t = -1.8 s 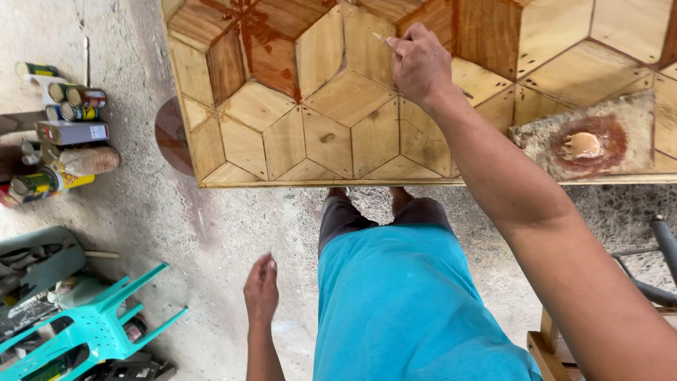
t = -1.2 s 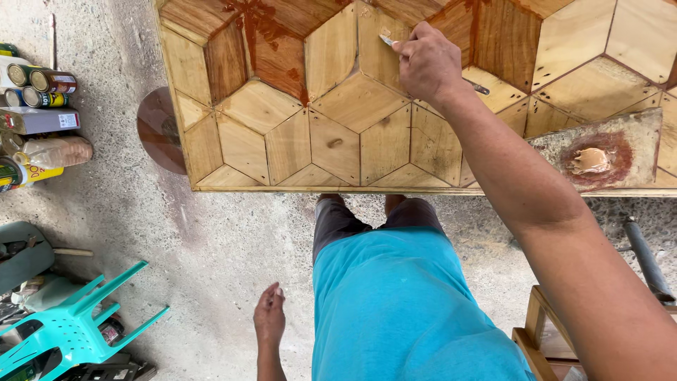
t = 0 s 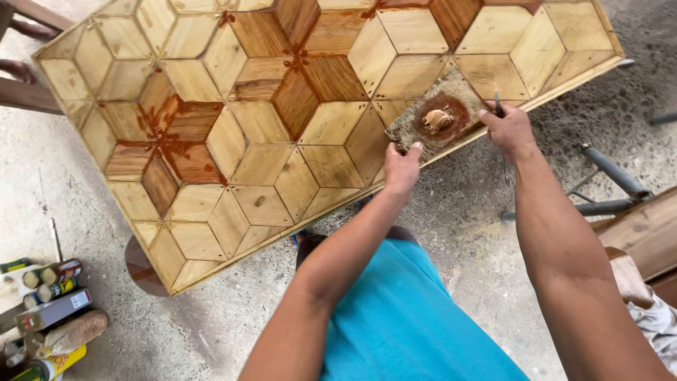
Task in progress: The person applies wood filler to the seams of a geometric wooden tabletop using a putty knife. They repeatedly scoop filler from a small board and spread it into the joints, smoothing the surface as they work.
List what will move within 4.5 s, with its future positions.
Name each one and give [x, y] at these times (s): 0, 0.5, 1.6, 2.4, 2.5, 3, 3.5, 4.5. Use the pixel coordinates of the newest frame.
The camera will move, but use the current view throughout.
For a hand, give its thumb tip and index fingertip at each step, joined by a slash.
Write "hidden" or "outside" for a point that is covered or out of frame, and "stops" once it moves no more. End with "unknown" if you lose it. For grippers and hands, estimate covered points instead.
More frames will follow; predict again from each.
narrow metal putty knife: [498, 107] [434, 152] outside outside outside outside outside outside
small stained board with wood filler: [438, 120] [347, 153] outside outside outside outside outside outside
left hand: [421, 135]/[388, 136] [308, 171]/[313, 155] outside outside outside outside outside outside
right hand: [466, 102]/[471, 91] [420, 158]/[418, 130] outside outside outside outside outside outside

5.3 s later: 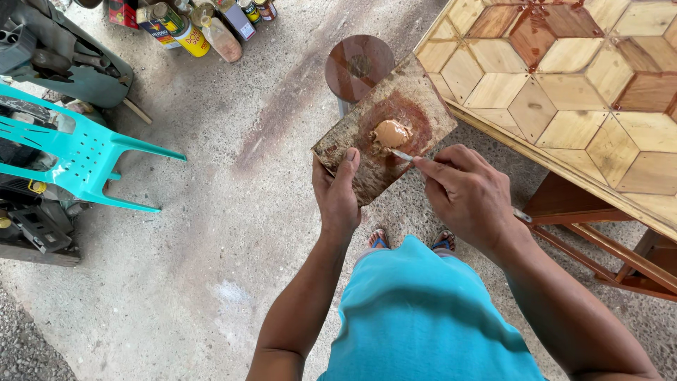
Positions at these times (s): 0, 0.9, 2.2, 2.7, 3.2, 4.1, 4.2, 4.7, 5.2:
narrow metal putty knife: [459, 185] [489, 184] outside hidden hidden [463, 227] [454, 247] [469, 252] [482, 121]
small stained board with wood filler: [385, 130] [383, 161] outside hidden hidden hidden hidden hidden hidden
left hand: [349, 157]/[339, 140] [348, 172]/[347, 157] [430, 227]/[426, 239] [419, 232]/[415, 240] [362, 164]/[362, 171] [455, 82]/[476, 75] [455, 74]/[484, 72] [469, 66]/[503, 66] [463, 62]/[481, 67]
right hand: [429, 178]/[417, 163] [457, 184]/[475, 162] outside unknown

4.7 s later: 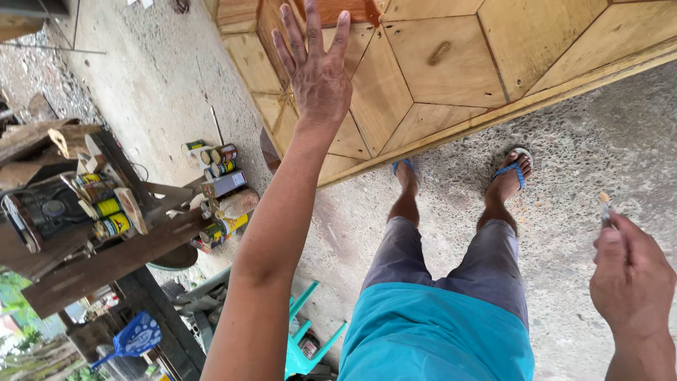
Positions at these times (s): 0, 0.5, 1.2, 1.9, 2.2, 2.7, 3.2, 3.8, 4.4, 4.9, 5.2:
narrow metal putty knife: [609, 228] [404, 130] [383, 87] [392, 93] [392, 90] [389, 84] [356, 80] [386, 80] [392, 88] [373, 79] [350, 76]
left hand: [324, 67]/[345, 15] [311, 89]/[328, 69] [273, 197]/[274, 183] [275, 197]/[278, 188] [276, 199]/[279, 191] [277, 202]/[279, 195] [275, 204]/[278, 197] [277, 206]/[281, 201] [281, 207]/[285, 201] stops
right hand: [607, 231]/[610, 221] [395, 139]/[406, 116] [378, 83]/[385, 64] [382, 84]/[395, 65] [386, 80]/[396, 61] [380, 75]/[389, 58] [348, 75]/[354, 58] [380, 70]/[385, 54] [384, 78]/[390, 62] [368, 70]/[371, 57] [344, 73]/[344, 52]

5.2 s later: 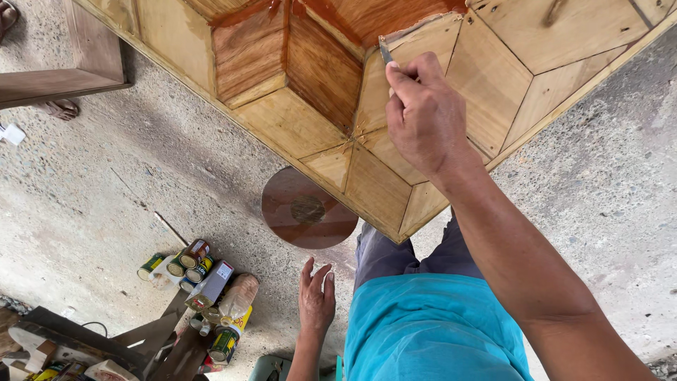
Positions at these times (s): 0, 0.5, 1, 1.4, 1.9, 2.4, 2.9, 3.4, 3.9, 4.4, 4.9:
narrow metal putty knife: [404, 89] [429, 87] [419, 83] [427, 75] [473, 83] [484, 74] [533, 35] outside outside outside outside
left hand: [330, 276]/[329, 267] [331, 276]/[330, 268] [334, 275]/[332, 266] [335, 275]/[333, 265] [334, 274]/[330, 263] [344, 273]/[341, 263] [369, 280]/[361, 271] [484, 312]/[472, 305] [503, 309]/[490, 300] [510, 306]/[498, 298] [508, 305]/[495, 297]
right hand: [394, 90]/[388, 67] [418, 80]/[414, 66] [410, 74]/[404, 61] [427, 65]/[421, 55] [442, 82]/[436, 64] [472, 73]/[469, 53] [505, 40]/[490, 28] outside/[475, 11] outside/[480, 14] [495, 3]/[474, 15] outside

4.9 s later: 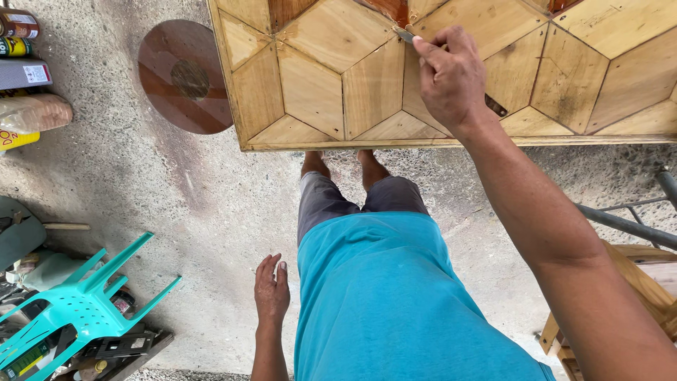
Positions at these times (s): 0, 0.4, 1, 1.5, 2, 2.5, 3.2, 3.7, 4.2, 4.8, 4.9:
narrow metal putty knife: [450, 70] [445, 73] [458, 61] [455, 74] [439, 83] outside [538, 123] [431, 106] [427, 60] [417, 54] [417, 48]
left hand: [282, 263]/[279, 256] [284, 263]/[281, 255] [286, 263]/[282, 256] [287, 261]/[283, 254] [286, 259]/[282, 251] [268, 229]/[256, 221] [260, 225]/[254, 228] [260, 241]/[258, 241] [272, 264]/[272, 264] stops
right hand: [430, 60]/[416, 42] [418, 58]/[409, 48] [434, 47]/[423, 38] [429, 59]/[420, 54] [413, 67]/[404, 58] outside outside [426, 101]/[414, 91] [393, 69]/[379, 70] [378, 67]/[368, 72] [379, 66]/[366, 69]

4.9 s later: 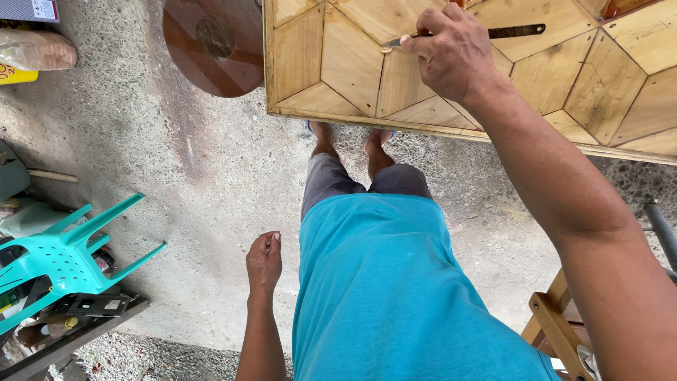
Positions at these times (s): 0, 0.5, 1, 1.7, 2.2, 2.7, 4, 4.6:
narrow metal putty knife: [462, 37] [475, 33] [489, 23] [415, 81] [408, 86] [411, 89] [487, 49] [503, 42]
right hand: [421, 49]/[407, 51] [437, 39]/[422, 46] [451, 36]/[432, 42] [400, 72]/[393, 65] [397, 79]/[392, 69] [402, 81]/[398, 80] [453, 47]/[439, 40] [461, 36]/[446, 34]

